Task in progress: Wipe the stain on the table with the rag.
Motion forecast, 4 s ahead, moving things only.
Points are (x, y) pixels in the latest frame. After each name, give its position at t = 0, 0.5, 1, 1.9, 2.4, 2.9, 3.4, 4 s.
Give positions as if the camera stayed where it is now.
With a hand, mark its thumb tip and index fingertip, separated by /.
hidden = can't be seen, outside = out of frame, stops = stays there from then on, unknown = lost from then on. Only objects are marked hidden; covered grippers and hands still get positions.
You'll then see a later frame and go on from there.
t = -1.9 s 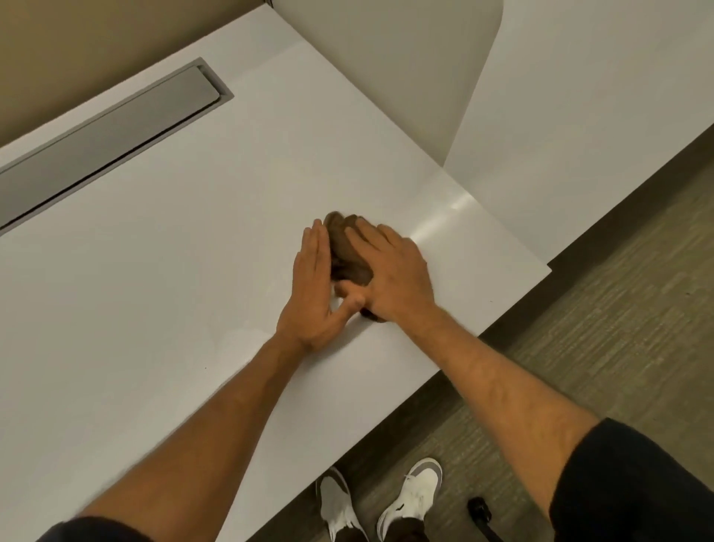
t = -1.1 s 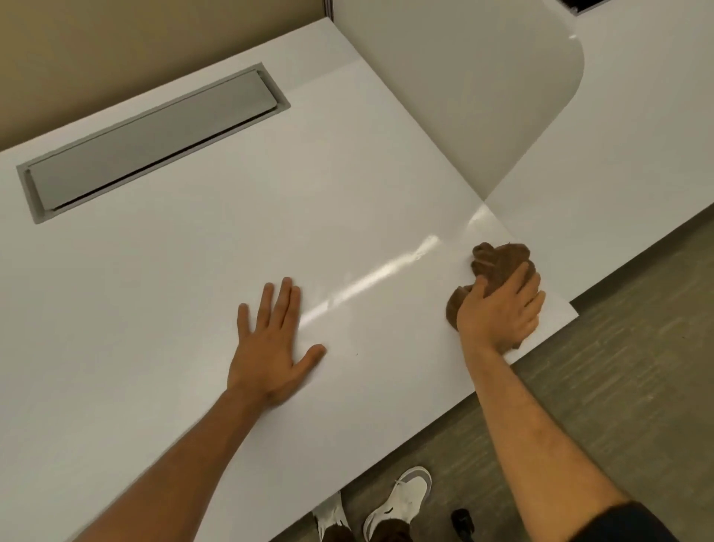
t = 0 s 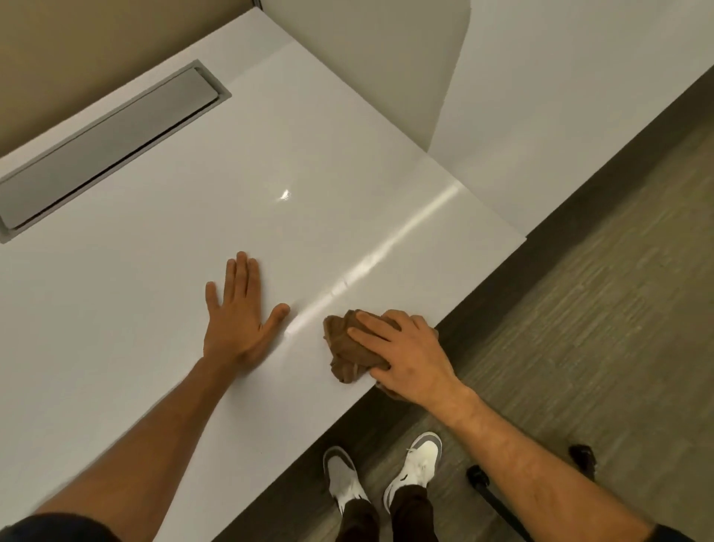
brown rag: (359, 344) (508, 266) (472, 292) (392, 390) (387, 380) (432, 386) (432, 349) (454, 374)
left hand: (283, 304)/(250, 261) (391, 292)/(379, 242) (412, 292)/(406, 247) stops
right hand: (377, 368)/(362, 328) (506, 275)/(520, 244) (470, 311)/(474, 272) (386, 384)/(409, 363) (382, 381)/(411, 356) (432, 383)/(452, 368) (435, 344)/(447, 329) (456, 365)/(468, 355)

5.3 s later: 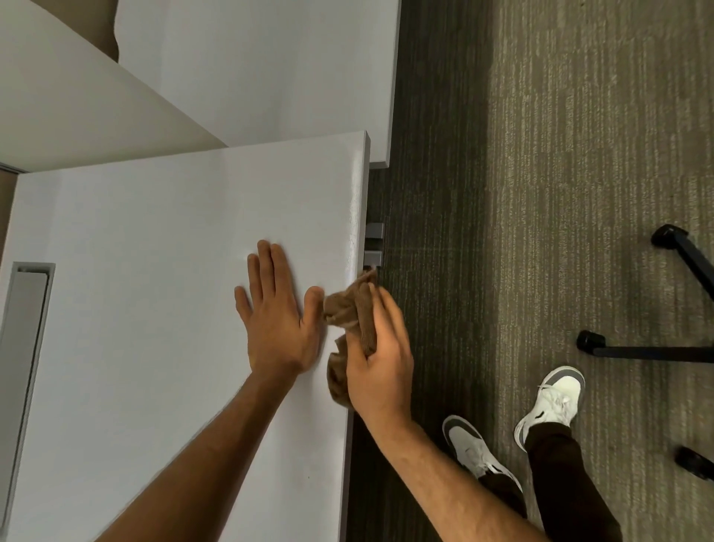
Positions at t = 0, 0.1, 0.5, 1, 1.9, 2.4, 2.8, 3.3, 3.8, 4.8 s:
brown rag: (353, 324) (353, 296) (358, 188) (353, 320) (330, 198) (332, 201) (359, 88) (385, 86) (359, 134) (361, 131)
left hand: (312, 286)/(269, 248) (312, 286)/(269, 249) (312, 286)/(270, 248) (313, 284)/(272, 250) (314, 286)/(274, 250) (298, 248)/(280, 244) (292, 154)/(242, 171) (298, 160)/(243, 169) (298, 159)/(242, 171) (300, 164)/(243, 172)
right hand: (350, 326)/(368, 284) (349, 289)/(370, 249) (353, 192)/(373, 155) (340, 328)/(357, 285) (344, 246)/(318, 176) (339, 217)/(313, 193) (344, 100)/(321, 88) (373, 76)/(355, 78) (339, 132)/(324, 128) (347, 147)/(323, 133)

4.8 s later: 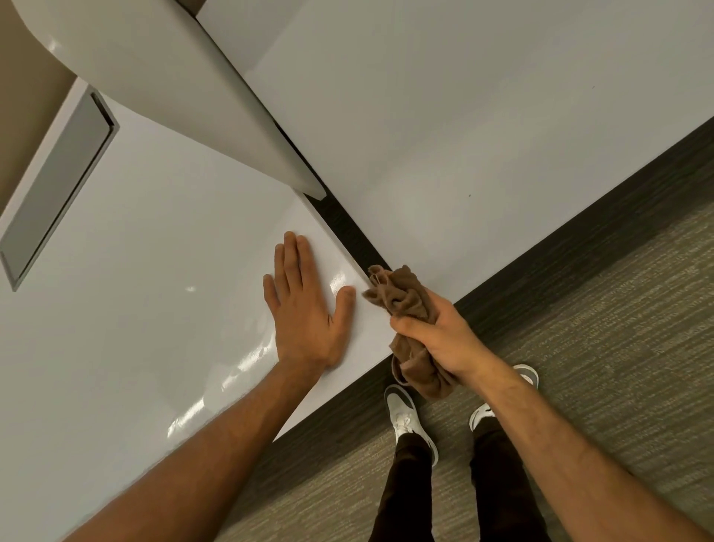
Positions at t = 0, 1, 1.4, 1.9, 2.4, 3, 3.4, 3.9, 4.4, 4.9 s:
brown rag: (411, 326) (360, 246) (377, 279) (405, 352) (327, 229) (382, 310) (425, 349) (299, 319) (272, 272) (139, 260)
left hand: (346, 283)/(297, 239) (349, 281)/(298, 239) (348, 282)/(298, 238) (347, 283)/(297, 239) (346, 280)/(299, 238) (343, 283)/(298, 241) (343, 283)/(297, 240) (250, 325)/(231, 288) (162, 371)/(136, 337) (151, 371)/(127, 337)
right hand: (388, 322)/(381, 293) (351, 217)/(341, 204) (354, 260)/(347, 252) (396, 308)/(380, 287) (314, 192)/(318, 181) (361, 293)/(351, 261) (411, 324)/(410, 293) (297, 338)/(305, 286) (255, 298)/(285, 250) (145, 288)/(133, 254)

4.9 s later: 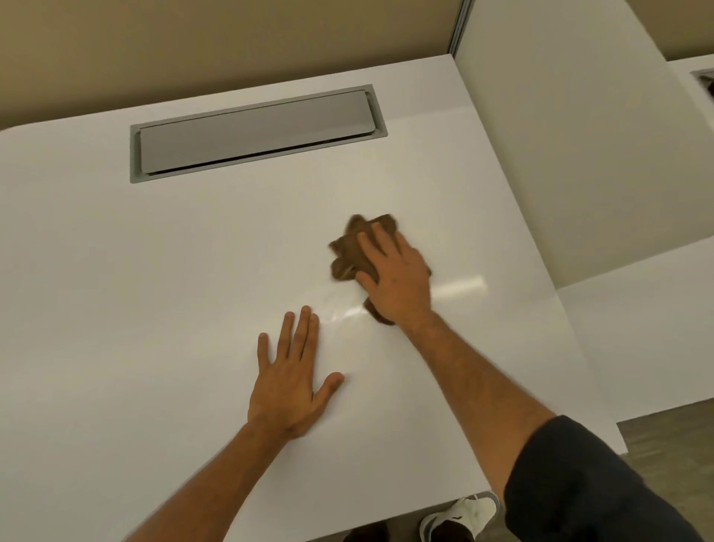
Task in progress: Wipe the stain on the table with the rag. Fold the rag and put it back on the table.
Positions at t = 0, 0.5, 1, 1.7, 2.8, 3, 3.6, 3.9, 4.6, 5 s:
brown rag: (368, 255) (361, 413) (549, 519) outside outside outside outside (422, 532) (141, 426) (234, 383)
left hand: (336, 368)/(307, 317) (327, 369)/(295, 315) (412, 467)/(398, 420) outside/(513, 437) (599, 420)/(566, 252) (635, 411)/(639, 313) unknown
right hand: (357, 281)/(362, 245) (365, 450)/(348, 404) (564, 481)/(546, 456) outside (534, 359)/(593, 304) (592, 344)/(677, 298) (581, 384)/(576, 390) (560, 331)/(548, 352) (603, 336)/(590, 351) (669, 278)/(659, 271)

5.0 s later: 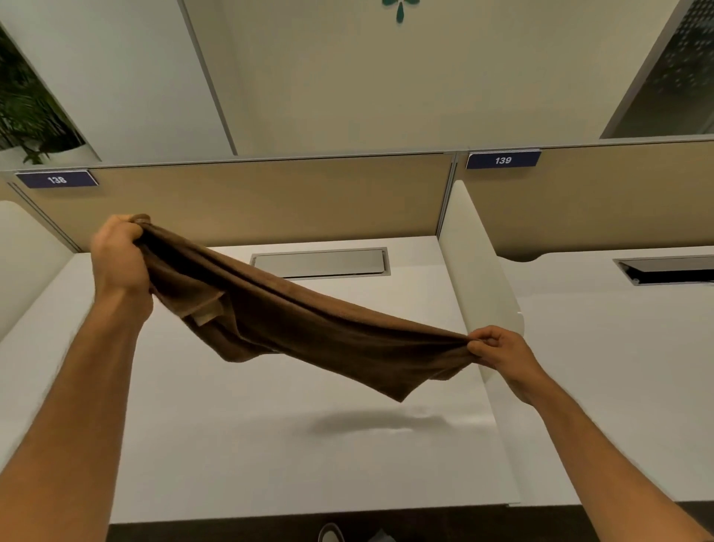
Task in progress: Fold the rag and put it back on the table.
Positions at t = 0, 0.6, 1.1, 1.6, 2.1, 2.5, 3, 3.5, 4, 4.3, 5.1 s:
brown rag: (303, 322) (311, 331) (325, 360) (328, 351) (340, 323) (347, 333) (347, 348) (347, 342) (343, 332) (328, 344) (356, 384)
left hand: (132, 228)/(148, 226) (150, 257)/(152, 266) (151, 286)/(156, 297) (162, 320)/(182, 295) (175, 309)/(174, 292) (171, 306)/(171, 305) (189, 328)/(201, 306) (179, 318)/(179, 306) (165, 308)/(165, 301) (157, 305)/(157, 301) (283, 321)/(290, 319)
right hand: (472, 346)/(468, 343) (492, 331)/(492, 326) (492, 331)/(489, 313) (484, 325)/(480, 298) (507, 295)/(507, 276) (522, 295)/(515, 289) (519, 298)/(516, 284) (515, 298)/(505, 288) (514, 300)/(508, 285) (494, 323)/(483, 319) (415, 341)/(420, 345)

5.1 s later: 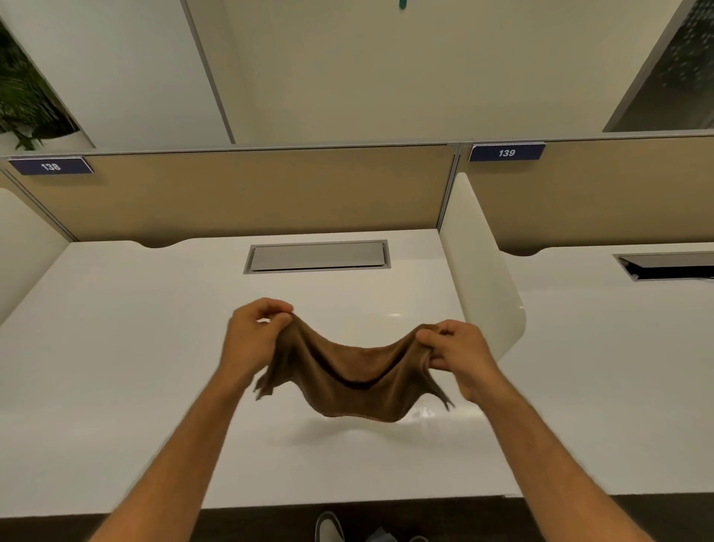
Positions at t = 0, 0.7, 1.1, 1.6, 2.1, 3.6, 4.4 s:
brown rag: (357, 378) (356, 387) (338, 380) (338, 360) (353, 397) (366, 388) (340, 367)
left hand: (283, 314)/(291, 312) (336, 353)/(358, 340) (323, 346)/(347, 338) (268, 349)/(287, 337) (282, 378)/(293, 361) (325, 402)/(333, 377) (333, 381)/(353, 343)
right hand: (417, 335)/(422, 339) (405, 341)/(396, 336) (377, 366)/(381, 370) (433, 343)/(425, 342) (443, 382)/(436, 387) (413, 396)/(433, 387) (354, 352)/(344, 345)

